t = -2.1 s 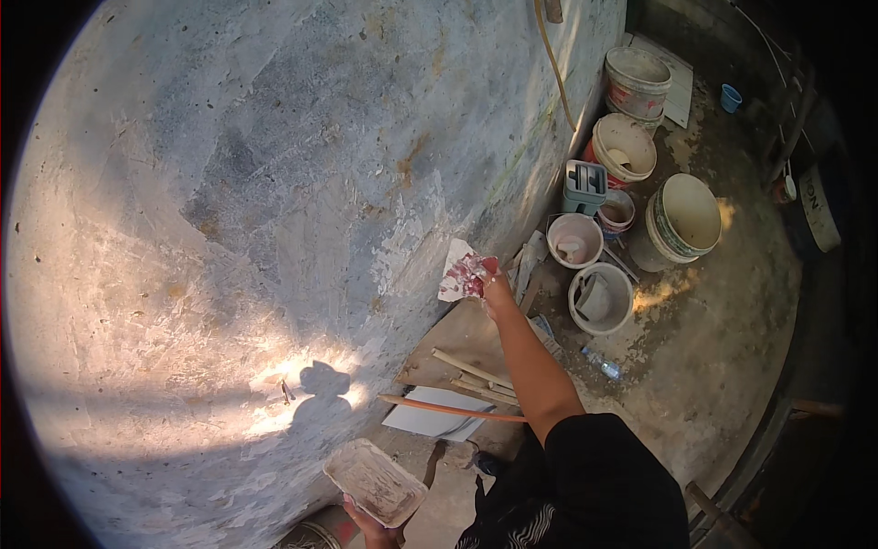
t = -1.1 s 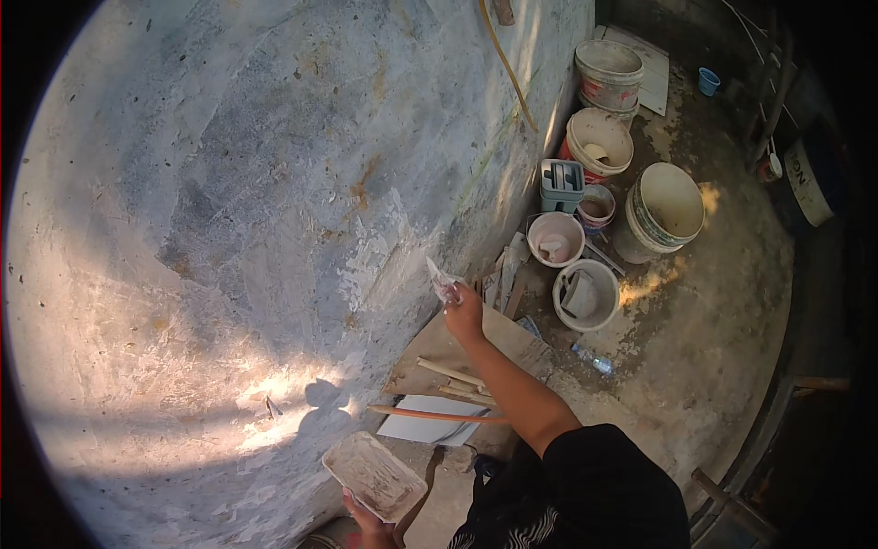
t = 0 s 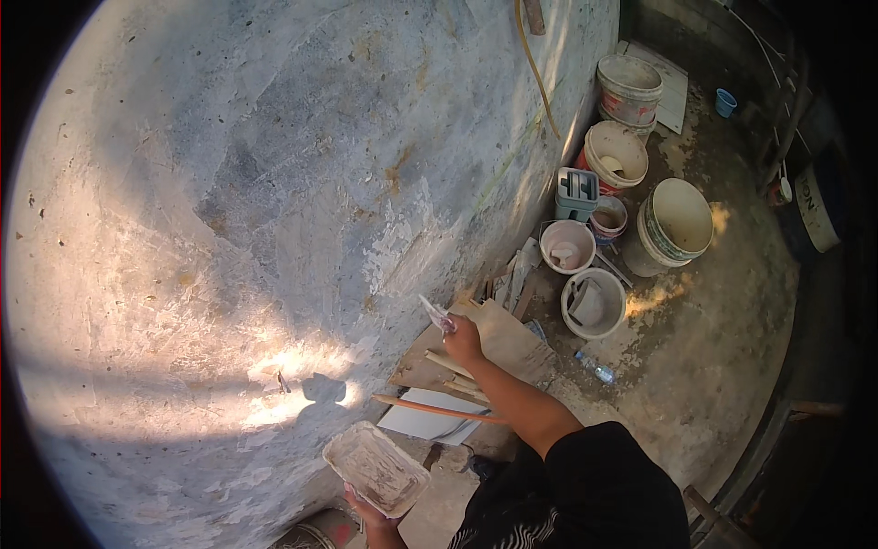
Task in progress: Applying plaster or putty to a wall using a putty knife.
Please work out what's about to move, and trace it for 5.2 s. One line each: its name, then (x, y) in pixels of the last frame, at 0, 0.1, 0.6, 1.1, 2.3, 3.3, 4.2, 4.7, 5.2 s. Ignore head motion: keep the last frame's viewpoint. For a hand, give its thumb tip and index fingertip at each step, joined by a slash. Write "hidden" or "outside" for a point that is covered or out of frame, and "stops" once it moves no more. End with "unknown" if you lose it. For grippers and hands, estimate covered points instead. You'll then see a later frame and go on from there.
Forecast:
red putty knife: (438, 316) (480, 273) (404, 322) (386, 315) outside outside outside outside outside
rectangular plastic putty tray: (376, 469) (376, 470) (372, 471) (359, 487) outside outside outside outside outside
left hand: (342, 483)/(361, 457) (340, 490)/(357, 462) (336, 486)/(357, 459) (325, 500)/(341, 471) outside/(328, 545) outside outside outside outside
right hand: (446, 323)/(446, 316) (469, 290)/(470, 284) (414, 336)/(413, 326) (389, 324)/(393, 324) outside/(348, 548) outside outside outside outside

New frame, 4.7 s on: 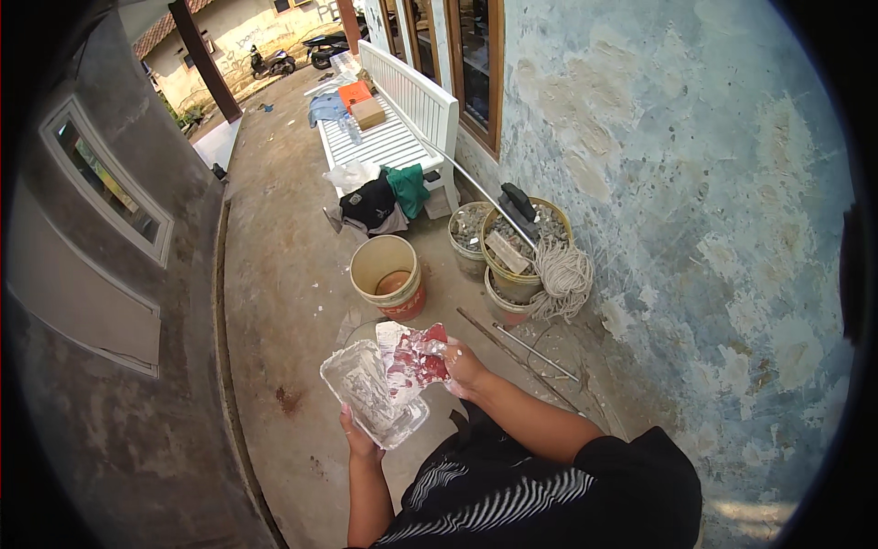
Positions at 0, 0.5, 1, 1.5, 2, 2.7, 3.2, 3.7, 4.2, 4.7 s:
red putty knife: (413, 357) (305, 298) (250, 234) (280, 168) (318, 135) (349, 173) (365, 182) (362, 174) (358, 163) hidden
rectangular plastic putty tray: (373, 394) (272, 336) (223, 267) (231, 202) (278, 148) (338, 168) (354, 162) stops
white plastic bag of putty: (351, 176) (351, 176) (351, 176) (351, 176) (351, 176) (351, 176) (351, 176) (351, 176) (362, 160) (364, 157)
left hand: (342, 402)/(366, 378) (247, 348)/(266, 330) (203, 273)/(222, 264) (215, 201)/(229, 197) (265, 146)/(275, 149) (333, 163)/(336, 168) (350, 161)/(352, 156) (363, 158)/(364, 156) (366, 143)/(373, 143) (366, 143)/(370, 140)
right hand: (423, 343)/(411, 339) (305, 284)/(300, 285) (253, 221)/(252, 221) (286, 160)/(283, 159) (324, 130)/(325, 130) (350, 174)/(352, 174) (367, 179)/(367, 182) (360, 173)/(363, 176) (358, 164)/(361, 164) (372, 174)/(375, 176)

